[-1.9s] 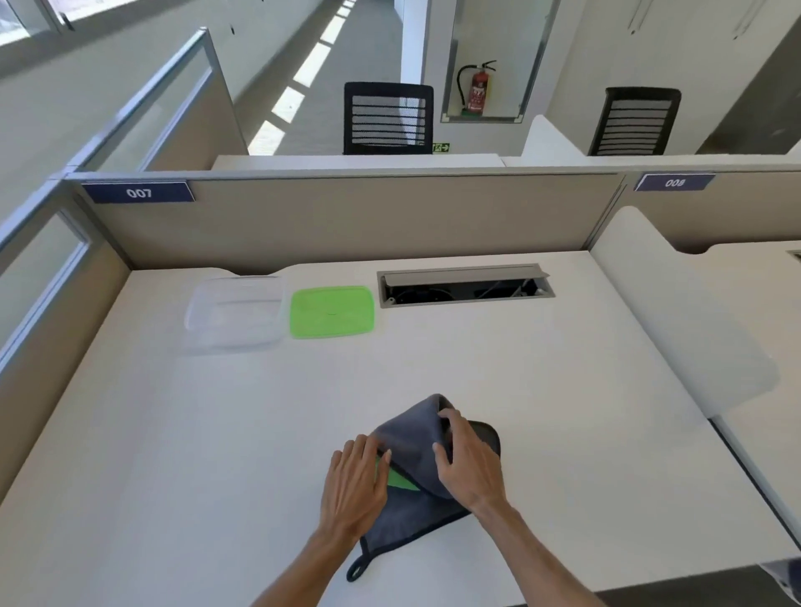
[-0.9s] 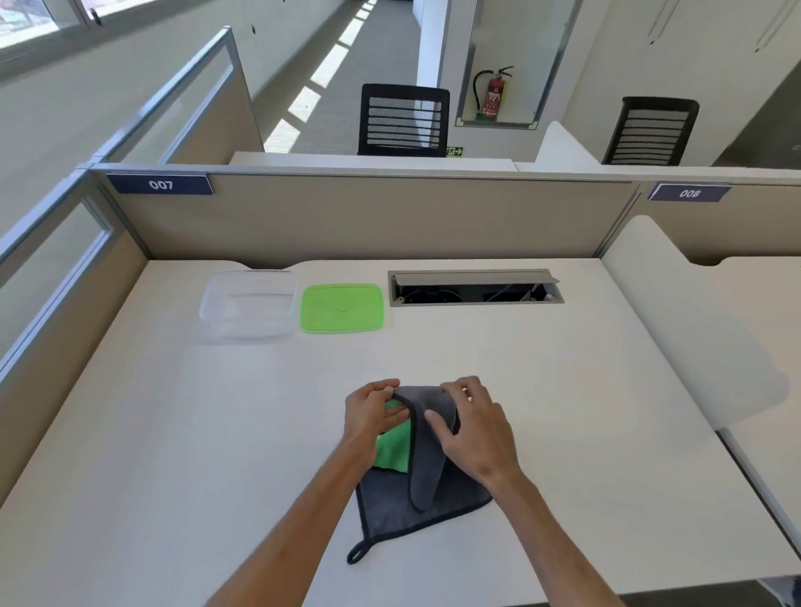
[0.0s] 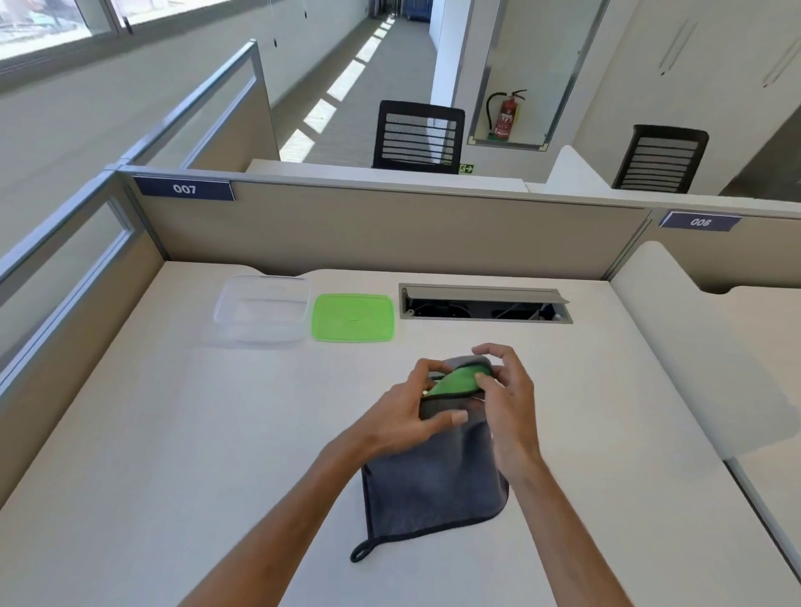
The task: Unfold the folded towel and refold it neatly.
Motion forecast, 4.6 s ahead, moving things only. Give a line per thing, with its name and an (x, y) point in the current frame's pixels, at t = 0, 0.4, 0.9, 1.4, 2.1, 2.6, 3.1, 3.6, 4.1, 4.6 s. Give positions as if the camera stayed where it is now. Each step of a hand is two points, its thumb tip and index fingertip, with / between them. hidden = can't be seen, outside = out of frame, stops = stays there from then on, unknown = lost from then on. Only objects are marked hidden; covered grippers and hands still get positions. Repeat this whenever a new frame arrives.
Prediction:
grey and green towel: (436, 461) (427, 417) (426, 386) (432, 369) (445, 400) (436, 467) (440, 447) (438, 423) (432, 405) (430, 406)
left hand: (463, 410)/(449, 369) (428, 379)/(422, 361) (416, 306)/(412, 303) (363, 276)/(364, 276) (380, 425)/(379, 420) (362, 583)/(375, 549) (376, 529)/(383, 503) (371, 405)/(369, 408) (366, 364)/(363, 368) (364, 363)/(359, 364)
right hand: (482, 384)/(471, 356) (502, 359)/(479, 353) (500, 421)/(506, 418) (548, 322)/(539, 317) (567, 426)/(550, 416) (536, 575)/(517, 532) (525, 528)/(514, 514) (519, 418)/(515, 414) (508, 372)/(499, 367) (501, 374)/(495, 369)

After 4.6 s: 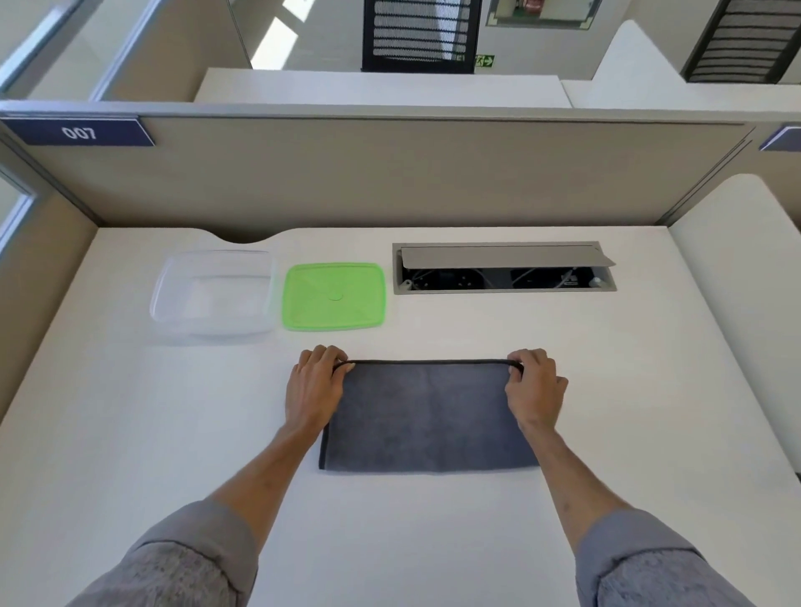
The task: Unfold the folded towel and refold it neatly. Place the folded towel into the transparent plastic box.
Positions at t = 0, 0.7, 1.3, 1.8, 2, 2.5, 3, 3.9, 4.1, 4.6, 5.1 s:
grey and green towel: (429, 415) (430, 416) (429, 420) (413, 428) (396, 409) (371, 416) (373, 417) (374, 427) (377, 435) (394, 437) (309, 433)
left hand: (346, 365)/(341, 364) (375, 434)/(365, 396) (420, 482)/(439, 447) (389, 416)/(399, 399) (384, 367)/(393, 397) (338, 409)/(330, 393) (338, 417)/(328, 378) (395, 395)/(401, 362) (390, 395)/(399, 359) (368, 385)/(378, 386) (258, 395)/(262, 394)
right hand: (521, 372)/(513, 364) (518, 444)/(543, 435) (521, 453)/(548, 453) (454, 427)/(458, 426) (392, 438)/(391, 427) (382, 455)/(394, 413) (391, 444)/(409, 403) (400, 465)/(415, 473) (405, 466)/(424, 467) (429, 429)/(443, 422) (358, 417)/(360, 416)

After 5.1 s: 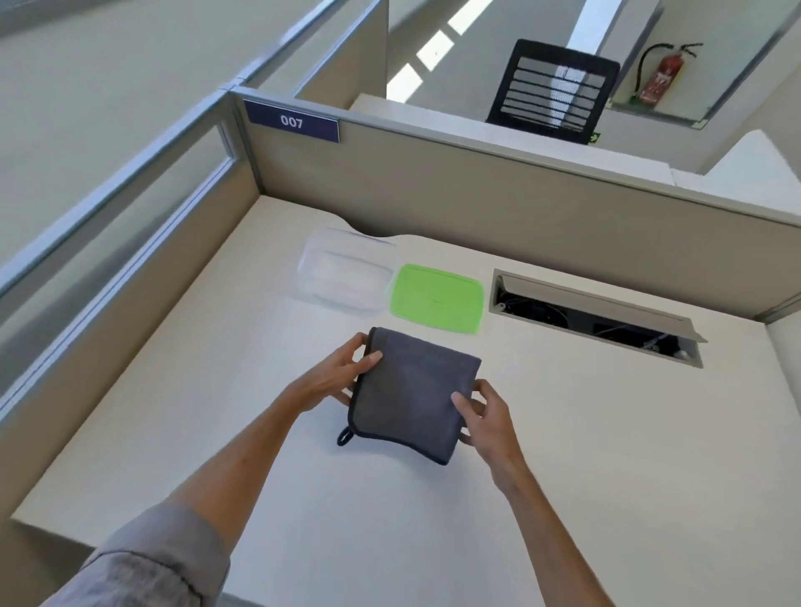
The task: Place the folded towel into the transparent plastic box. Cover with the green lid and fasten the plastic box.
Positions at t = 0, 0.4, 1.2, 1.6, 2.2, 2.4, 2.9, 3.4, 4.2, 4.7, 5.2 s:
grey and green towel: (412, 394) (359, 317) (342, 225) (341, 246) (341, 250) (340, 254) (342, 257) (346, 252) (334, 247) stops
green plastic lid: (437, 298) (437, 298) (437, 298) (437, 298) (437, 298) (437, 298) (437, 298) (434, 292) (440, 307) (402, 302) (360, 252)
left hand: (383, 350)/(380, 352) (330, 312)/(335, 283) (315, 220)/(319, 207) (319, 249)/(317, 237) (340, 225)/(348, 206) (331, 236)/(338, 231) (326, 247)/(333, 236) (327, 245)/(332, 226) (364, 307)/(387, 282) (362, 278)/(367, 275) (314, 230)/(318, 223)
right hand: (456, 394)/(457, 394) (413, 314)/(414, 315) (385, 251)/(386, 246) (380, 273)/(384, 268) (383, 245)/(385, 228) (388, 261)/(383, 252) (386, 259)/(384, 259) (424, 288)/(416, 259) (430, 328)/(426, 321) (407, 260)/(401, 254) (410, 255)/(414, 251)

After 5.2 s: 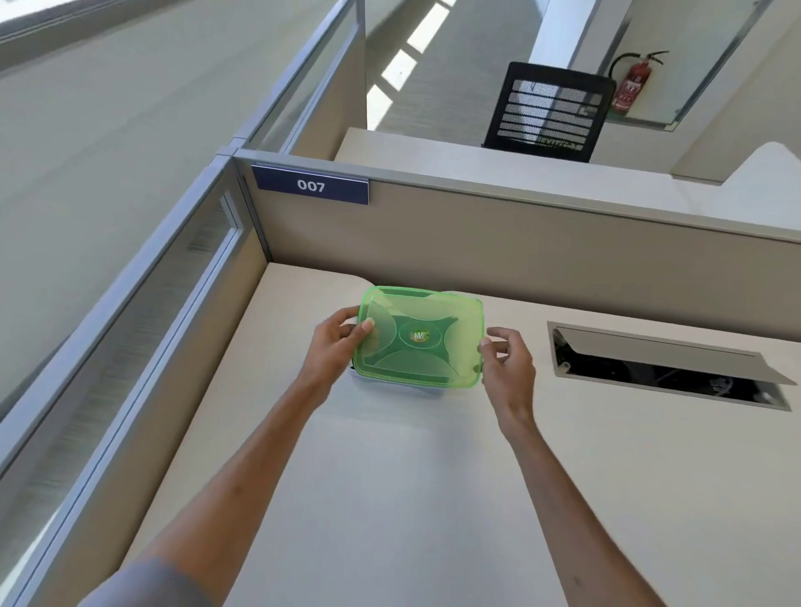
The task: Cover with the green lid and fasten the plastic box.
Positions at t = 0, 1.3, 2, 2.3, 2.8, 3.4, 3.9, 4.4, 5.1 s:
green plastic lid: (419, 337) (405, 341) (401, 347) (400, 353) stops
left hand: (368, 323)/(368, 310) (363, 322)/(354, 309) (365, 301)/(354, 312) (365, 314)/(356, 324) (366, 314)/(357, 324) (351, 348)/(344, 352) (351, 351)/(348, 354) (352, 363)/(352, 354) (353, 366)/(355, 352)
right hand: (489, 341)/(490, 334) (459, 318)/(459, 329) (455, 319)/(457, 332) (451, 325)/(447, 340) (457, 325)/(451, 341) (445, 399)/(446, 402) (436, 399)/(433, 416) (364, 380)/(354, 399) (365, 383)/(356, 394)

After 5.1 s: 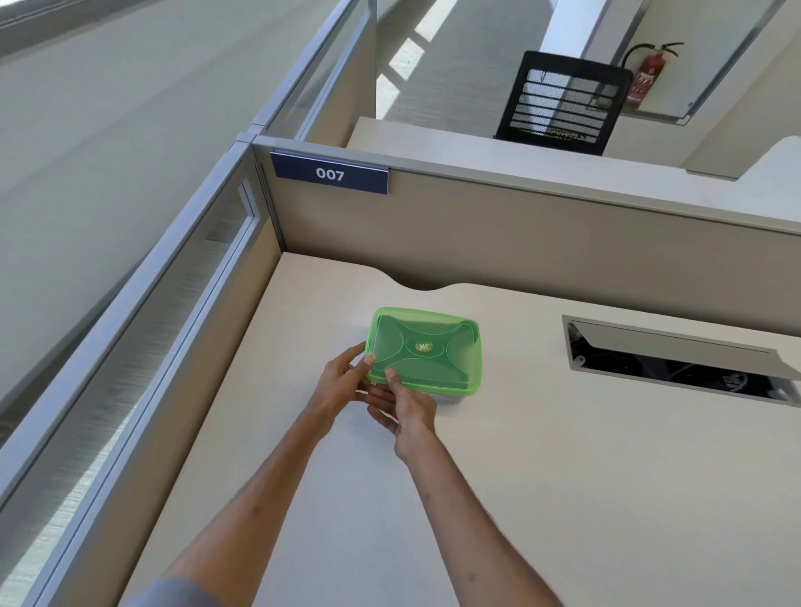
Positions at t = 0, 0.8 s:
green plastic lid: (424, 348) (439, 355)
left hand: (373, 356)/(374, 342) (392, 353)/(379, 325)
right hand: (385, 373)/(376, 384) (489, 374)/(496, 374)

